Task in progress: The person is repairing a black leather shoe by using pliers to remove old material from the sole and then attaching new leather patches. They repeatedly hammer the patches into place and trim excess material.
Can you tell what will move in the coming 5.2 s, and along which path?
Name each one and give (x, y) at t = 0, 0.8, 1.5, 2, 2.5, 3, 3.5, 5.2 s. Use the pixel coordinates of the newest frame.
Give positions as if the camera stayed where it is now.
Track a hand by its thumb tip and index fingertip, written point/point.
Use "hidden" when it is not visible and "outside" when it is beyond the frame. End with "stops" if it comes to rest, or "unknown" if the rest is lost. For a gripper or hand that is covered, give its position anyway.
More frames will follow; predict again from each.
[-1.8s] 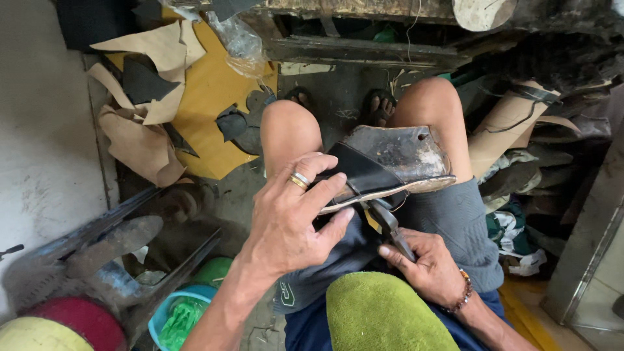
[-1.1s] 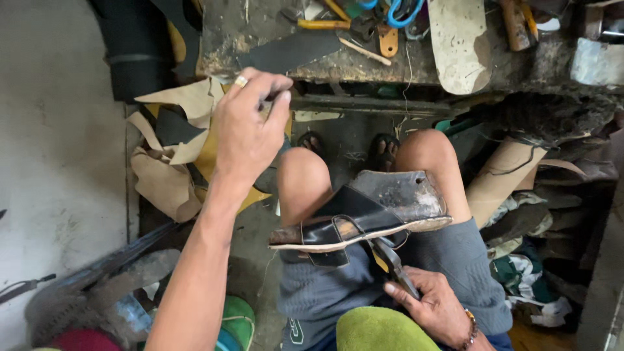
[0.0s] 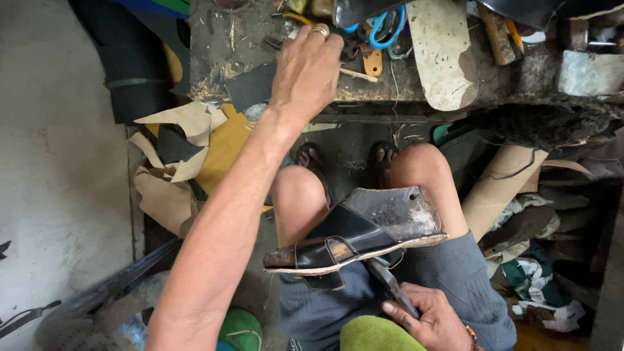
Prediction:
black leather sandal on shoe last: (359, 233) (364, 231) (356, 223) (355, 225) (355, 227) (356, 229) (345, 242) (346, 244)
metal lasting pliers: (392, 285) (389, 283) (374, 251) (375, 254) (375, 257) (378, 264) (440, 306) (382, 255)
left hand: (329, 61)/(335, 51) (318, 226)/(323, 235) (349, 224)/(347, 221) (349, 225)/(345, 222) (346, 227)/(344, 225) (347, 232)/(349, 227) (337, 235)/(336, 231) (343, 245)/(321, 194)
right hand: (385, 307)/(410, 317) (384, 307)/(407, 323) (367, 277)/(380, 293) (368, 279)/(380, 296) (369, 282)/(380, 299) (373, 287)/(396, 304) (410, 330)/(403, 325) (377, 284)/(408, 306)

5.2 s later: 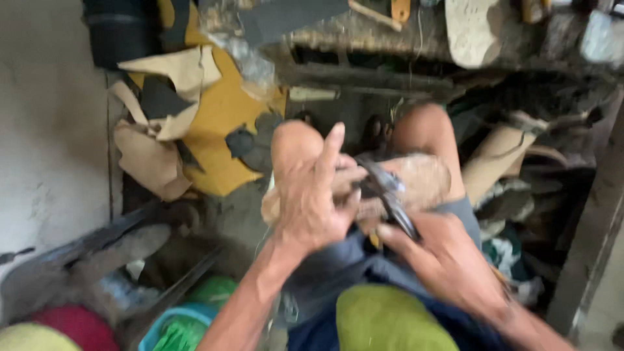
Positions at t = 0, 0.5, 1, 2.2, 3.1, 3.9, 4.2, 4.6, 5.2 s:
black leather sandal on shoe last: (361, 185) (361, 188) (355, 187) (346, 161) (349, 157) (362, 187) (363, 191) stops
metal lasting pliers: (392, 202) (457, 206) (381, 230) (337, 192) (333, 190) (371, 257) (373, 261) stops
left hand: (355, 190)/(342, 128) (357, 194)/(345, 138) (323, 212)/(310, 151) (297, 179)/(305, 141) (285, 174)/(306, 131) (288, 223)/(319, 186) (290, 224)/(332, 190) (300, 208)/(336, 193) (327, 222)/(330, 214)
right hand: (386, 229)/(415, 250) (422, 248)/(419, 259) (376, 262)/(384, 273) (327, 216)/(342, 222) (324, 215)/(340, 222) (362, 274)/(387, 277) stops

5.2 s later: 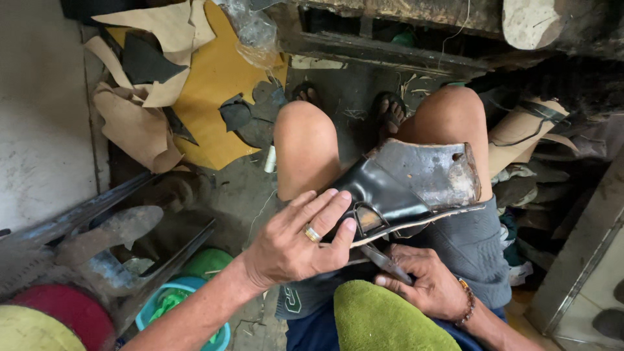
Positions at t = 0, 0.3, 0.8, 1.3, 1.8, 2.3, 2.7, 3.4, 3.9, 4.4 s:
black leather sandal on shoe last: (386, 193) (381, 206) (380, 220) (392, 215) (381, 215) (379, 233) (400, 195) (472, 217) (449, 204) (438, 203)
metal lasting pliers: (387, 265) (395, 277) (402, 284) (396, 278) (395, 282) (516, 173) (528, 204) (547, 255) (554, 208) (529, 193)
left hand: (347, 233)/(352, 225) (336, 252)/(341, 246) (336, 256)/(334, 255) (304, 271)/(310, 220) (324, 251)/(268, 200) (328, 267)/(274, 215) (354, 218)/(285, 140) (455, 181)/(458, 112) (431, 204)/(420, 159) (460, 267)/(408, 178)
right hand: (378, 281)/(399, 285) (387, 289)/(402, 293) (392, 296)/(399, 299) (388, 290)/(411, 294) (403, 305)/(404, 299) (483, 237)/(492, 144) (488, 255)/(503, 214) (493, 287)/(506, 268) (511, 232)/(512, 215) (479, 226)/(489, 204)

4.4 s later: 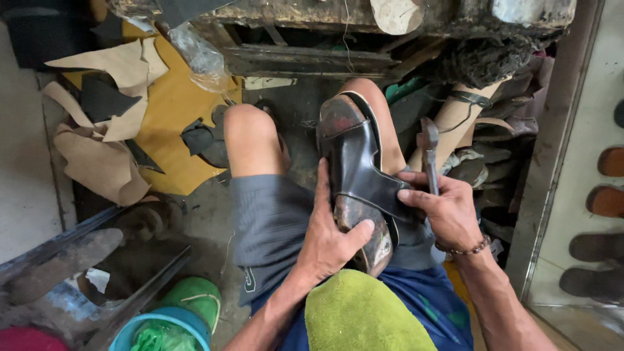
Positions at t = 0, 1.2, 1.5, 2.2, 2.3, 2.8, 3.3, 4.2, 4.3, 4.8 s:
black leather sandal on shoe last: (356, 177) (302, 164) (307, 162) (304, 156) (308, 159) (298, 160) (299, 160) (300, 164) (301, 166) (298, 150)
metal lasting pliers: (429, 156) (398, 128) (410, 137) (410, 257) stops
left hand: (373, 225)/(322, 158) (241, 182)/(235, 161) (281, 184)/(276, 170) (271, 163)/(279, 152) (273, 163)/(280, 151) (274, 164)/(272, 152) (277, 161)/(271, 147) (265, 175)/(264, 144) (267, 170)/(264, 146) (270, 143)/(262, 136)
right hand: (399, 194)/(406, 174) (376, 164)/(378, 154) (390, 171)/(392, 163) (411, 229)/(408, 207) (376, 164)/(374, 142) (279, 95)/(292, 111) (302, 111)/(298, 100) (298, 136)/(299, 123) (299, 136)/(299, 125) (412, 171)/(410, 162)

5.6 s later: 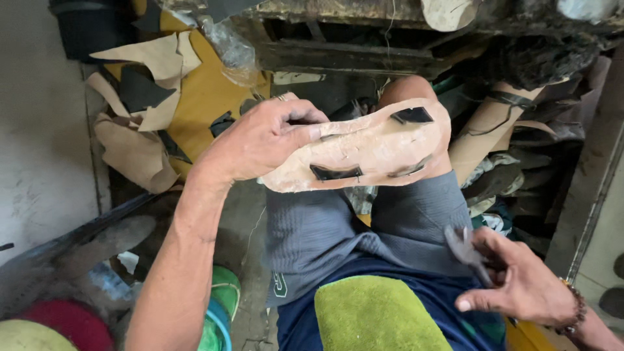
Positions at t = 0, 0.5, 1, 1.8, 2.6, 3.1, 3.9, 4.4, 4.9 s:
black leather sandal on shoe last: (356, 146) (350, 161) (349, 163) (351, 158) (353, 154) (356, 150) (406, 186) (388, 176) (391, 166)
metal lasting pliers: (476, 261) (406, 217) (377, 204) (375, 197) (373, 203) (410, 193) (428, 237) (404, 203) (393, 201)
left hand: (320, 130)/(327, 131) (319, 157)/(326, 146) (325, 163)/(334, 140) (328, 153)/(337, 143) (330, 147)/(339, 143) (331, 149)/(338, 144) (349, 213)/(359, 198) (421, 109)/(408, 90) (405, 114)/(408, 87)
right hand: (458, 305)/(460, 257) (402, 251)/(410, 207) (375, 243)/(368, 246) (372, 230)/(384, 249) (368, 235)/(400, 245) (410, 222)/(395, 241) (424, 264)/(453, 275) (408, 225)/(436, 228) (400, 219)/(421, 214)

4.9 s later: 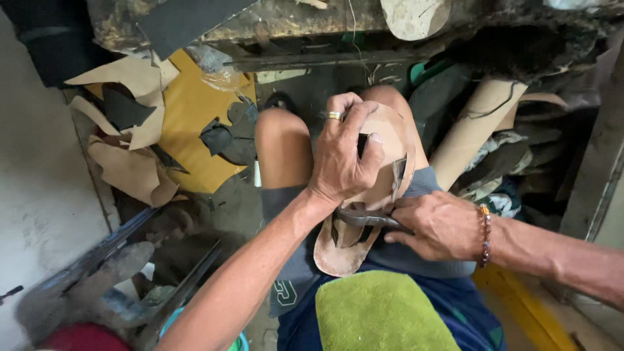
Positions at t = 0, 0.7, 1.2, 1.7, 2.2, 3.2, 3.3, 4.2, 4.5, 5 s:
black leather sandal on shoe last: (369, 187) (397, 237) (462, 255) (472, 260) (467, 260) (409, 222) (405, 221) (382, 207) (375, 195) (377, 175)
metal lasting pliers: (376, 219) (445, 268) (476, 309) (473, 311) (473, 311) (438, 272) (434, 271) (401, 237) (391, 230) (388, 217)
left hand: (376, 135)/(377, 105) (471, 184)/(464, 154) (411, 253)/(421, 227) (454, 298)/(458, 232) (448, 286)/(460, 227) (377, 225)/(377, 188) (379, 214)/(380, 186) (401, 159)/(385, 121) (382, 152)/(379, 106) (375, 135)/(395, 97)
right hand: (385, 238)/(407, 229) (442, 291)/(467, 291) (469, 327)/(492, 331) (467, 327)/(479, 328) (466, 326)/(457, 304) (440, 295)/(462, 295) (437, 292)/(460, 292) (410, 260)/(435, 251) (408, 249)/(425, 237) (405, 244)/(420, 232)

